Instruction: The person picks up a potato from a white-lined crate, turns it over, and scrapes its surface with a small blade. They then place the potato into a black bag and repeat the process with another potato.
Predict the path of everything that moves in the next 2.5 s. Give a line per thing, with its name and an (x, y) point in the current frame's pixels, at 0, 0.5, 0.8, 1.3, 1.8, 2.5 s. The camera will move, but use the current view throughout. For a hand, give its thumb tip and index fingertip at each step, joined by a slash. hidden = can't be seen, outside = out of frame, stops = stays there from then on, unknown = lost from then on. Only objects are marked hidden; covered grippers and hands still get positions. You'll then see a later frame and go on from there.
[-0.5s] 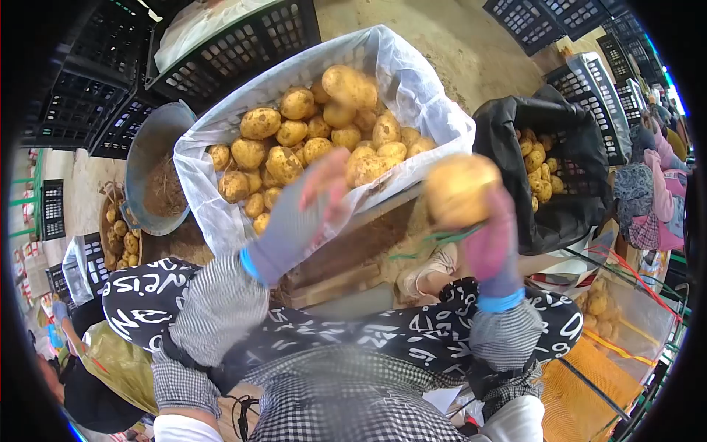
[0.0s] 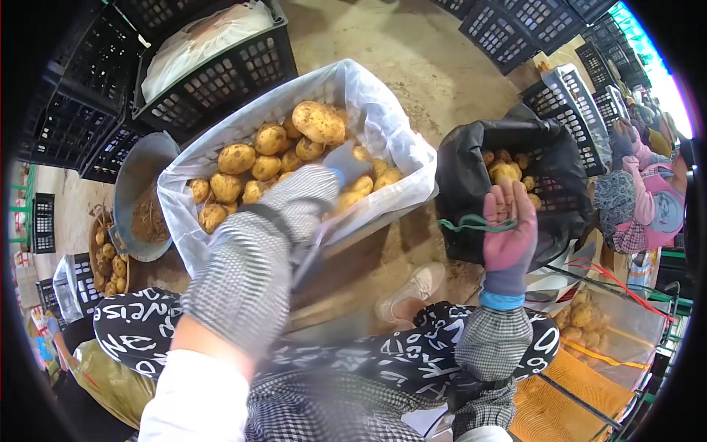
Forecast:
large oval yellow potato: (323, 221) (323, 234) (303, 256) stops
small blade with green cord: (482, 224) (389, 274) (318, 306) hidden hidden hidden
left hand: (373, 169)/(356, 145) (289, 202)/(307, 207) (283, 250)/(294, 238) (282, 252)/(297, 243) (309, 296)/(288, 228) (311, 294)/(291, 230)
right hand: (524, 198)/(517, 182) (322, 268)/(344, 212) (312, 267)/(309, 245) (313, 264)/(317, 236) (339, 258)/(328, 229) (310, 280)/(313, 232)

